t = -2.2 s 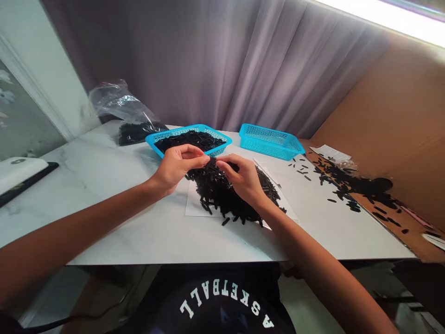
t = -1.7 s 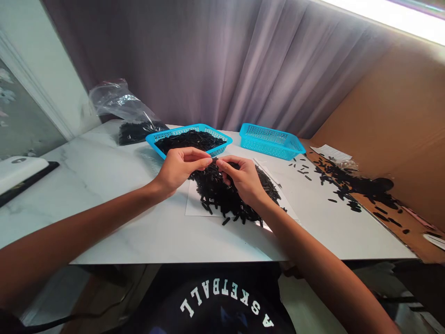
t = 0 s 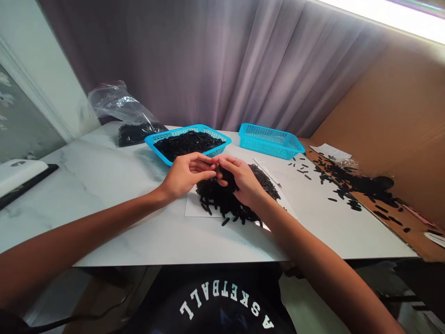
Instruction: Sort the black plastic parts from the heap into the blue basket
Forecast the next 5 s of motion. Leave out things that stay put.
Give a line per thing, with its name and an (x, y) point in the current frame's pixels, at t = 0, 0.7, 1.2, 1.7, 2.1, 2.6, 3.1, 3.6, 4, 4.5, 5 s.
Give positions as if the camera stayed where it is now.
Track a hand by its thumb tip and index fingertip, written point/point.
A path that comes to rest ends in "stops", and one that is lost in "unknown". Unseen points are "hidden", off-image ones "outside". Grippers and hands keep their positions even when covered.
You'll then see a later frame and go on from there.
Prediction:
left hand: (219, 174)/(214, 163) (211, 165)/(211, 162) (212, 163)/(211, 160) (213, 165)/(212, 162) (212, 164)/(210, 163) (212, 165)/(213, 162) (209, 169)/(206, 167) (208, 170)/(207, 170) (210, 171)/(206, 172) (194, 145)/(192, 135) (216, 187)/(221, 183)
right hand: (218, 158)/(213, 162) (215, 162)/(219, 169) (216, 161)/(217, 167) (217, 162)/(221, 170) (217, 158)/(217, 167) (215, 162)/(216, 167) (215, 163)/(216, 169) (215, 164)/(216, 170) (214, 165)/(215, 171) (220, 158)/(215, 163) (226, 151)/(212, 157)

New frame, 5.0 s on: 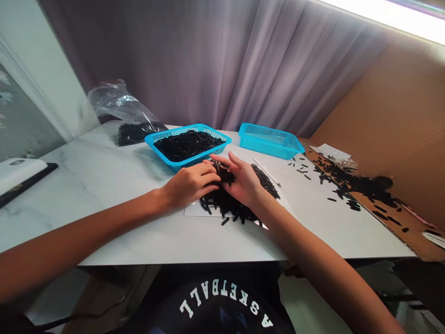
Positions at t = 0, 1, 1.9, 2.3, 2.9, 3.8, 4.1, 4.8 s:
left hand: (216, 186)/(221, 182) (210, 182)/(214, 179) (215, 170)/(211, 167) (216, 172)/(211, 167) (218, 174)/(213, 171) (214, 168)/(213, 169) stops
right hand: (225, 151)/(212, 156) (227, 146)/(205, 156) (216, 166)/(214, 171) (212, 166)/(213, 171) (215, 164)/(218, 168) (217, 164)/(221, 164) (218, 165)/(222, 163) (214, 169)/(219, 168)

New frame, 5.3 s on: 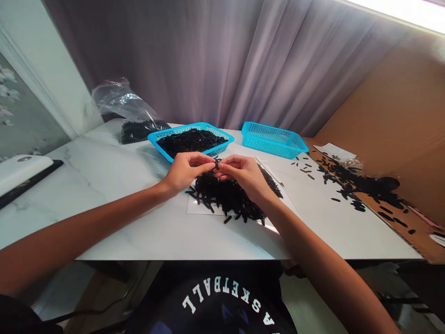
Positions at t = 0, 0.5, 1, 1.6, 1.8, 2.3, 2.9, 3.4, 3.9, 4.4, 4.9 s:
right hand: (215, 165)/(219, 167) (214, 166)/(217, 168) (215, 168)/(219, 167) (216, 166)/(220, 167) (215, 168)/(219, 168) (218, 161)/(216, 165) (220, 164)/(221, 167) (221, 162)/(219, 163) (219, 166)/(218, 159) stops

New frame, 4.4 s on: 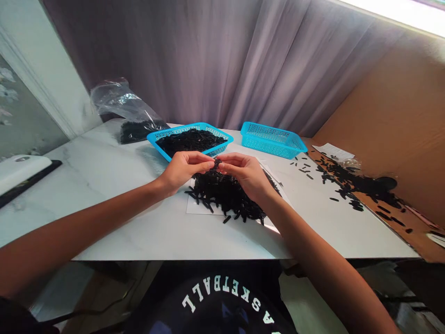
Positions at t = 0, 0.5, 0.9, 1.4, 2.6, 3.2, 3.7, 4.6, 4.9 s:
left hand: (217, 164)/(215, 162) (219, 163)/(215, 162) (217, 162)/(215, 162) (220, 165)/(214, 163) (214, 178)/(214, 174) (217, 174)/(216, 171) (215, 171)/(211, 166) (216, 174)/(215, 165) (216, 175)/(214, 168)
right hand: (218, 165)/(217, 158) (217, 165)/(217, 158) (217, 164)/(217, 159) (218, 163)/(217, 158) (216, 175)/(215, 174) (217, 168)/(219, 165) (216, 168)/(217, 169) (216, 173)/(219, 168) (216, 176)/(220, 171)

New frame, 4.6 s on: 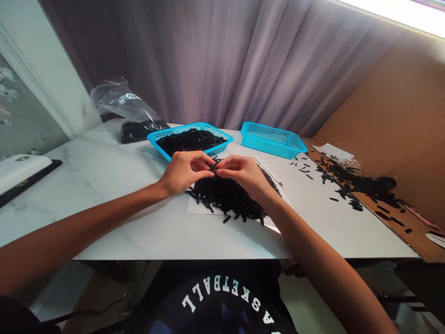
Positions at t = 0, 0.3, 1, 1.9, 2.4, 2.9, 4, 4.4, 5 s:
left hand: (216, 174)/(215, 165) (216, 175)/(215, 167) (217, 169)/(216, 165) stops

